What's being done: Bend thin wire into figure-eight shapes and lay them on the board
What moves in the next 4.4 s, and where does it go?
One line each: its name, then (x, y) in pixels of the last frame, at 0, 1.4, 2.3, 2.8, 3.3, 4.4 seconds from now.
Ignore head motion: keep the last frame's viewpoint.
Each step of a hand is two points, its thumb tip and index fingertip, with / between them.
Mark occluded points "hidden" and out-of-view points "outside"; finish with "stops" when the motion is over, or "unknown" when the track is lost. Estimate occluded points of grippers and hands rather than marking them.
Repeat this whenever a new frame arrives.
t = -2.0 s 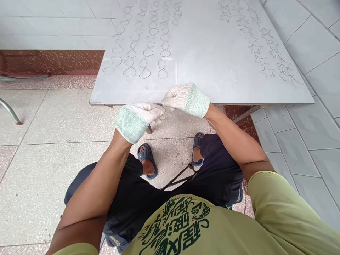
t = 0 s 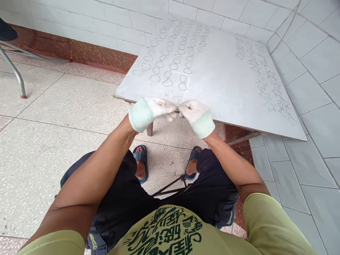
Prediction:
thin wire bent into a star: (174, 100) (176, 97) (177, 105) (182, 112) (180, 114) (182, 119)
left hand: (178, 108)/(173, 108) (177, 107)/(174, 112) (185, 114)/(173, 124) (188, 115)/(170, 126) (185, 119)/(170, 126) (185, 121)/(170, 126)
right hand: (179, 106)/(179, 114) (181, 101)/(179, 106) (182, 105)/(186, 116) (181, 107)/(181, 111) (177, 110)/(175, 115) (180, 116)/(177, 125)

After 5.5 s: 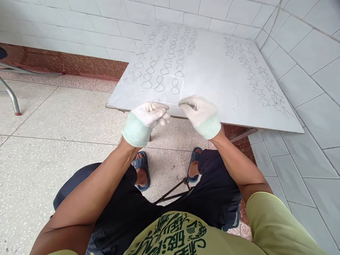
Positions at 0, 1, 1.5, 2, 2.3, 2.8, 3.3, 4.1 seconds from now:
thin wire bent into a star: (167, 101) (172, 113) (171, 112) (168, 109) (170, 114) (166, 113) (165, 113) (175, 104)
left hand: (169, 109)/(167, 114) (169, 111)/(166, 119) (166, 108)/(165, 115) (162, 105)/(164, 109) (168, 103)/(167, 110) (163, 103)/(162, 110) (161, 102)/(161, 108) (150, 90)/(156, 104)
right hand: (179, 104)/(176, 106) (169, 109)/(170, 120) (169, 109)/(170, 121) (169, 112)/(173, 122) (168, 116)/(175, 124) (166, 117)/(169, 124) (166, 113)/(168, 121) (175, 109)/(178, 114)

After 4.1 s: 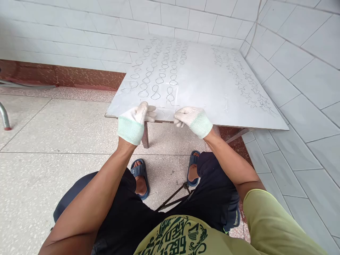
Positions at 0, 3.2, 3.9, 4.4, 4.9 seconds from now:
thin figure-eight wire: hidden (192, 76) (193, 105) (189, 110) (188, 112)
left hand: (147, 100)/(153, 111) (161, 118)/(161, 126) (160, 122)/(162, 127) (162, 151)/(157, 156) unknown
right hand: (171, 115)/(174, 119) (185, 88)/(188, 85) (190, 121)/(188, 116) (192, 121)/(188, 120) (194, 117)/(189, 120)

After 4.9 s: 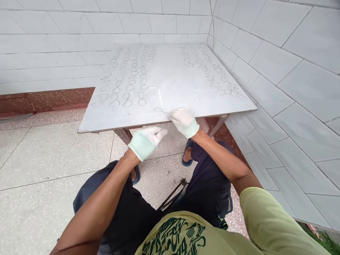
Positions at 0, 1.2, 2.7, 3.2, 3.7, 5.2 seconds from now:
thin figure-eight wire: (162, 112) (149, 102) (141, 108) (149, 127) (142, 113) (149, 112)
right hand: (168, 116)/(165, 119) (149, 95)/(152, 102) (140, 106)/(143, 112) (138, 115)/(145, 120) (134, 104)/(145, 112) (138, 113)/(140, 106)

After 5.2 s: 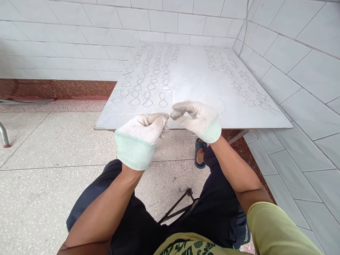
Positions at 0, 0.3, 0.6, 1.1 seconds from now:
right hand: (169, 117)/(168, 108) (169, 117)/(167, 108) (168, 114)/(168, 115) (172, 114)/(173, 120)

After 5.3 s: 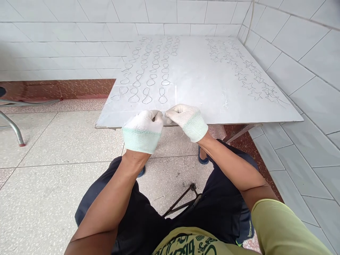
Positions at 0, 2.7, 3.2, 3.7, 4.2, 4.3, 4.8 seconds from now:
right hand: (162, 112)/(168, 122) (162, 114)/(170, 125) (169, 116)/(172, 124) (167, 116)/(174, 125) (168, 114)/(172, 124) (167, 114)/(171, 125) (169, 116)/(173, 123)

